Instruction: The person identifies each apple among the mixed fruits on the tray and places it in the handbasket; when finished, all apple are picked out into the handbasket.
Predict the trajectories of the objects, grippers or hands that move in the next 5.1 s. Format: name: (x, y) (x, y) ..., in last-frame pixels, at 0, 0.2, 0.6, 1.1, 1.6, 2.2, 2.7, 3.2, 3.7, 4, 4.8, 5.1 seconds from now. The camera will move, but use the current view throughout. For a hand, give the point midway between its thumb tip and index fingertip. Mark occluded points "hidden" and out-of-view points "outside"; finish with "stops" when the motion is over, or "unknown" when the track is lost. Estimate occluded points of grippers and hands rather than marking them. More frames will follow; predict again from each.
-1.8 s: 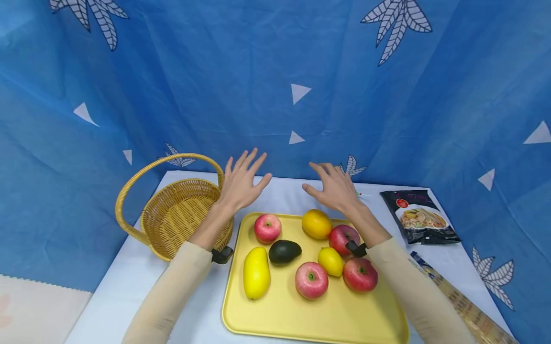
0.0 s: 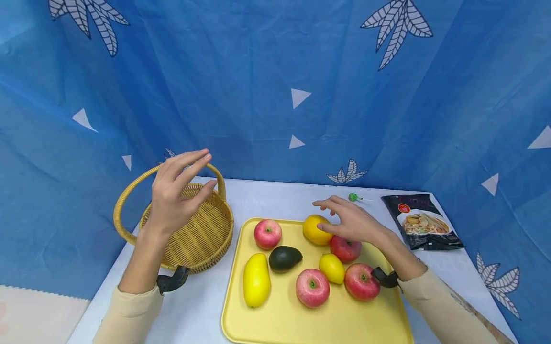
left hand: (210, 169) (193, 167) (164, 161) (144, 163) (143, 172) (136, 179) stops
right hand: (316, 218) (318, 221) (319, 226) (329, 231) (342, 241) (341, 245) (340, 248) stops

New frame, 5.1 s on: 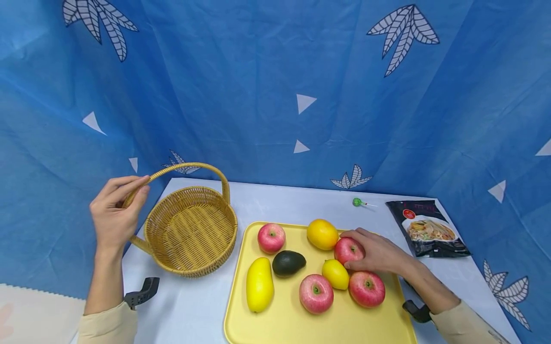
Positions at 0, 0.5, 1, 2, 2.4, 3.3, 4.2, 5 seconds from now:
red apple: (350, 251) (350, 248) (351, 245) (346, 239) (341, 237) (324, 234) (306, 234) (302, 231)
right hand: (343, 254) (344, 250) (344, 248) (338, 242) (334, 240) (315, 237) (298, 236) (293, 234)

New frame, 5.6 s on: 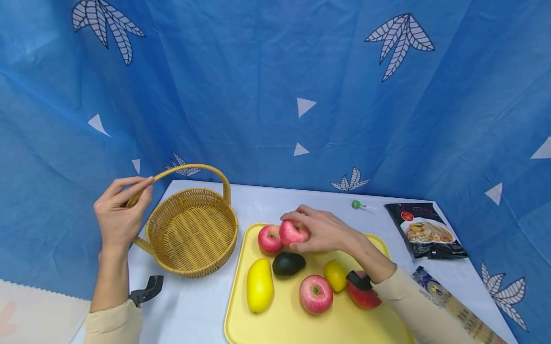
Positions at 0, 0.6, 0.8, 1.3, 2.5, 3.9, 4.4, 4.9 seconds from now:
red apple: (294, 232) (285, 231) (281, 233) (271, 234) (255, 238) (236, 236) (229, 236) (223, 234)
right hand: (285, 236) (275, 235) (272, 236) (261, 237) (244, 242) (225, 240) (218, 239) (211, 237)

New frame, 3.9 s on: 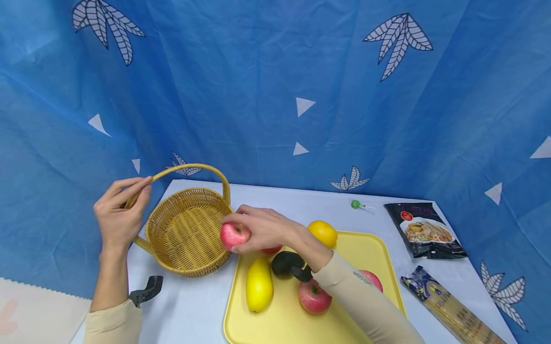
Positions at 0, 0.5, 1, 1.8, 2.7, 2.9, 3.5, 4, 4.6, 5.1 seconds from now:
red apple: (235, 235) (228, 235) (222, 233) (211, 230) (206, 228) (205, 229) (203, 237) stops
right hand: (224, 239) (217, 238) (210, 236) (198, 234) (194, 232) (193, 233) (192, 240) (195, 246) (194, 243) (194, 240)

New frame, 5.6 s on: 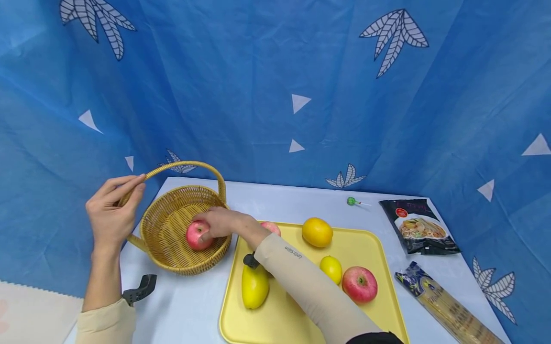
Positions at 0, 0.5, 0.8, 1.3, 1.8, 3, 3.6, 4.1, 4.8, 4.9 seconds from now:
right hand: (191, 233) (192, 231) (192, 230) (193, 228) (193, 225) (197, 225) (198, 224) (198, 226) (216, 226) (221, 226)

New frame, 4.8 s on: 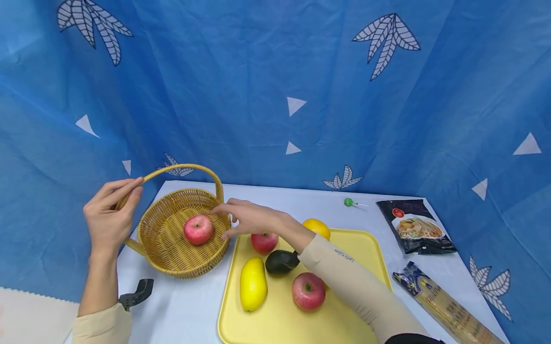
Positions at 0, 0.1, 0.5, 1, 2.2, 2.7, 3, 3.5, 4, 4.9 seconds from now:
right hand: (213, 228) (219, 229) (244, 232) (265, 234) (261, 234) (258, 237) (257, 239) (256, 242) stops

